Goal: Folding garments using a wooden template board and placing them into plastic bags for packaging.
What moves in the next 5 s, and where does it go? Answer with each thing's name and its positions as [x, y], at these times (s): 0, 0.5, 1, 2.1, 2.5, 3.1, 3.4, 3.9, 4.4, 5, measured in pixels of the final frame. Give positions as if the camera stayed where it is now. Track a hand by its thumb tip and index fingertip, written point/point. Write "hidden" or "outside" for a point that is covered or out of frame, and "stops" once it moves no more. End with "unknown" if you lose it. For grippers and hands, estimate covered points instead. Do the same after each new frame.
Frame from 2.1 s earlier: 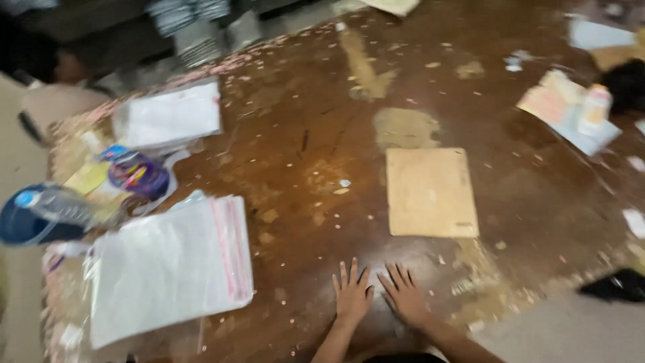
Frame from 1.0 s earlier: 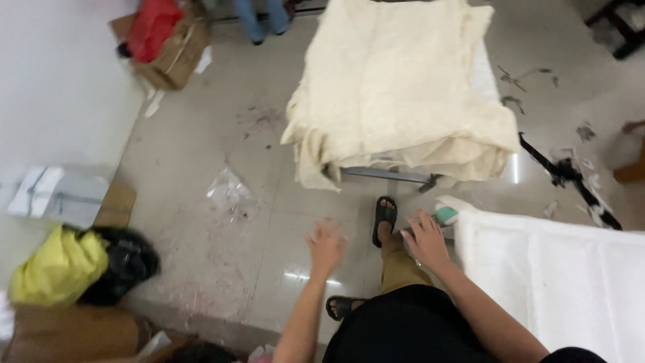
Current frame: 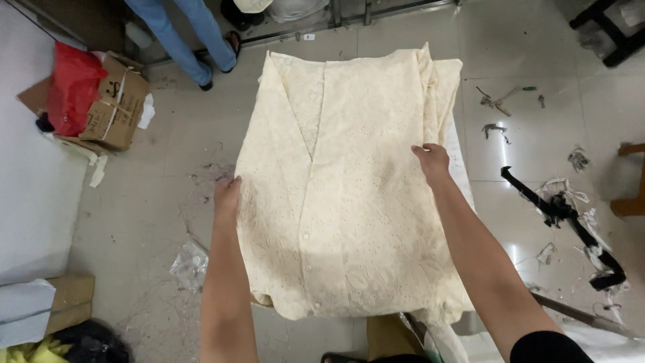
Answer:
cream lace blouse: [338, 187] [333, 188] [279, 257] outside outside outside outside outside outside outside
left hand: [238, 179]/[235, 182] [219, 150]/[206, 150] outside outside outside unknown
right hand: [415, 147]/[427, 147] [405, 121]/[406, 119] [279, 204]/[270, 166] outside outside outside outside outside outside outside

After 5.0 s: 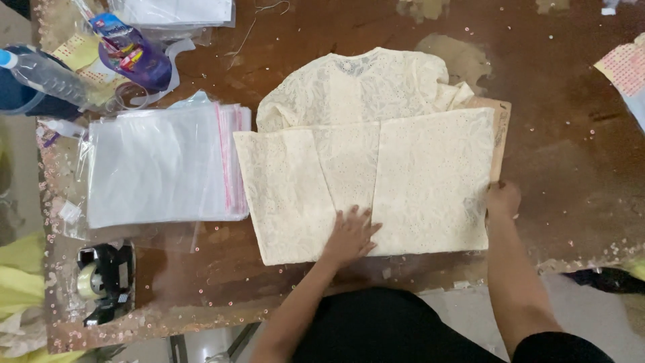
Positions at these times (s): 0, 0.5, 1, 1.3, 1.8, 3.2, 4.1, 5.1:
cream lace blouse: [365, 161] [365, 161] [365, 161] [365, 161] [365, 161] [390, 173] [387, 155] [408, 166]
wooden template board: [499, 141] [509, 133] [595, 66] [390, 154] [355, 81] [363, 87] stops
left hand: [374, 243]/[380, 222] [383, 249]/[391, 228] [384, 246]/[389, 226] [335, 182]/[345, 182] [324, 116]/[314, 107] [334, 253]/[339, 246] [354, 248]/[352, 240] [389, 266]/[402, 249]
right hand: [495, 187]/[492, 191] [502, 168]/[519, 183] outside/[644, 149] [447, 176]/[446, 175] [396, 107]/[405, 103] [342, 152]/[343, 148] [256, 149]/[262, 137] [421, 169]/[423, 168]

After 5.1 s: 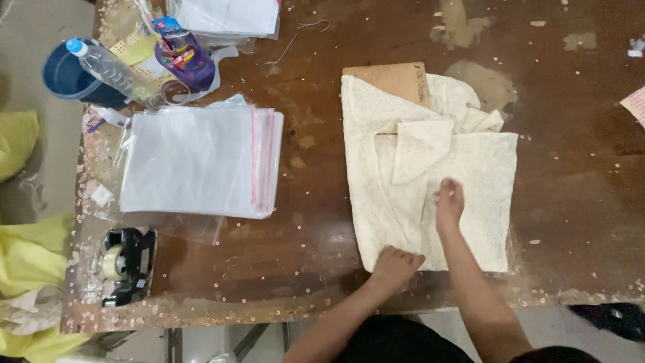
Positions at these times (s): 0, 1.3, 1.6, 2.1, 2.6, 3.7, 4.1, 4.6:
cream lace blouse: [428, 182] [431, 195] [428, 199] [423, 205] [425, 209] [424, 205] [419, 197] [396, 192]
left hand: [404, 277]/[418, 261] [397, 281]/[395, 255] [394, 277]/[398, 258] [394, 291]/[393, 265] [397, 292]/[399, 268] [467, 263]/[478, 257] [480, 277]/[487, 277] [370, 284]/[373, 270]
right hand: [442, 185]/[443, 184] [394, 206]/[406, 200] [419, 203]/[426, 200] [469, 185]/[471, 179] [513, 197]/[529, 181] [520, 198]/[529, 195] [495, 175]/[500, 168] [343, 186]/[345, 180]

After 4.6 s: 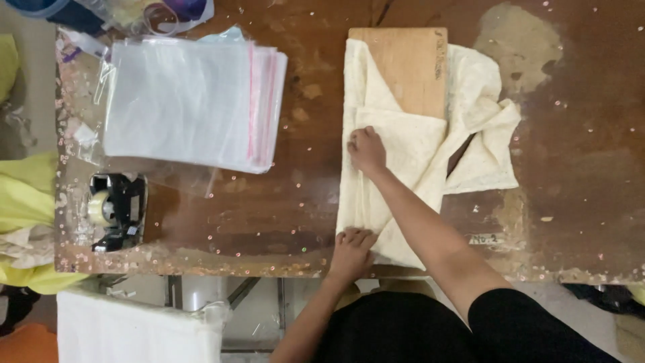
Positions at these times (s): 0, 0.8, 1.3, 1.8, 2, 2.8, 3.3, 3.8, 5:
cream lace blouse: [408, 156] [400, 156] [380, 161] [375, 168] [375, 168] [377, 148] [388, 138] [384, 140] [389, 152]
left hand: [369, 251]/[373, 237] [402, 251]/[398, 252] [375, 258]/[372, 246] [363, 257]/[365, 250] [311, 170]/[304, 165] [246, 150]/[239, 141] [472, 115]/[458, 97] [450, 110]/[453, 90] [395, 115]/[389, 99]
right hand: [350, 144]/[353, 138] [446, 96]/[466, 85] [387, 212]/[396, 187] [372, 264]/[375, 241] [384, 254]/[386, 240] [376, 144]/[380, 121] [380, 143]/[385, 120] [381, 149]/[388, 139] [428, 125]/[437, 110]

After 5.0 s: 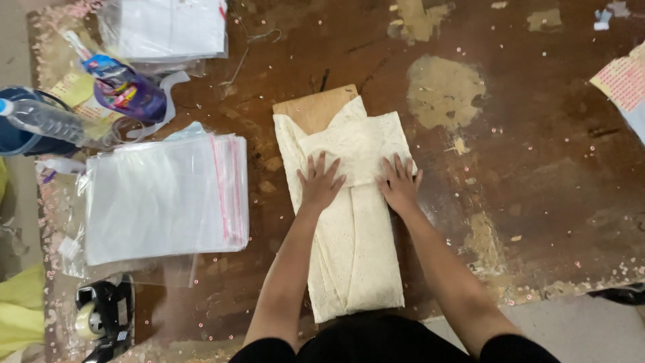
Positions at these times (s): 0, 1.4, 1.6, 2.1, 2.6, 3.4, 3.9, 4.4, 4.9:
cream lace blouse: [351, 207] [322, 146] [322, 149] [340, 221] [343, 225] [342, 225] [341, 226] [340, 236] [340, 236]
wooden template board: [315, 107] [304, 97] [304, 99] [354, 283] [362, 283] [367, 282] [367, 282] [363, 285] [387, 293]
left hand: [344, 177]/[338, 162] [283, 150]/[271, 155] [287, 154]/[277, 154] [293, 252]/[298, 242] [309, 265]/[303, 258] [306, 263]/[298, 252] [344, 254]/[344, 233] [361, 246]/[369, 228] [359, 240]/[367, 226]
right hand: [378, 178]/[384, 161] [354, 134]/[368, 135] [349, 138]/[363, 139] [389, 204]/[383, 195] [393, 234]/[403, 227] [400, 211]/[408, 204] [381, 210]/[388, 188] [358, 292]/[358, 280] [398, 325]/[395, 326]

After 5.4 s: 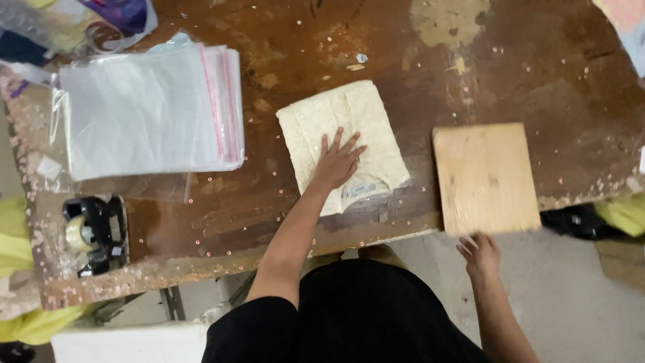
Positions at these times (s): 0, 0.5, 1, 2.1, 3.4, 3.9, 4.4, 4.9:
cream lace blouse: [343, 143] [338, 163] [348, 147] [261, 166] [429, 211] [405, 200] [396, 208] [388, 183]
wooden template board: [486, 178] [488, 131] stops
clear plastic bag: hidden hidden hidden [136, 118] [336, 133] [351, 119] [353, 124] [361, 123]
left hand: [356, 164]/[364, 149] [322, 170]/[293, 162] [338, 178]/[319, 153] [183, 152]/[175, 149] [382, 188]/[384, 167] [374, 155]/[389, 156] [368, 178]/[382, 183] [405, 206]/[417, 196]
right hand: [476, 234]/[477, 233] [359, 156]/[371, 146] [351, 172]/[354, 157] [278, 178]/[292, 165] [418, 233]/[428, 225] [410, 231]/[412, 217] [400, 225]/[404, 213] [392, 206]/[401, 211]

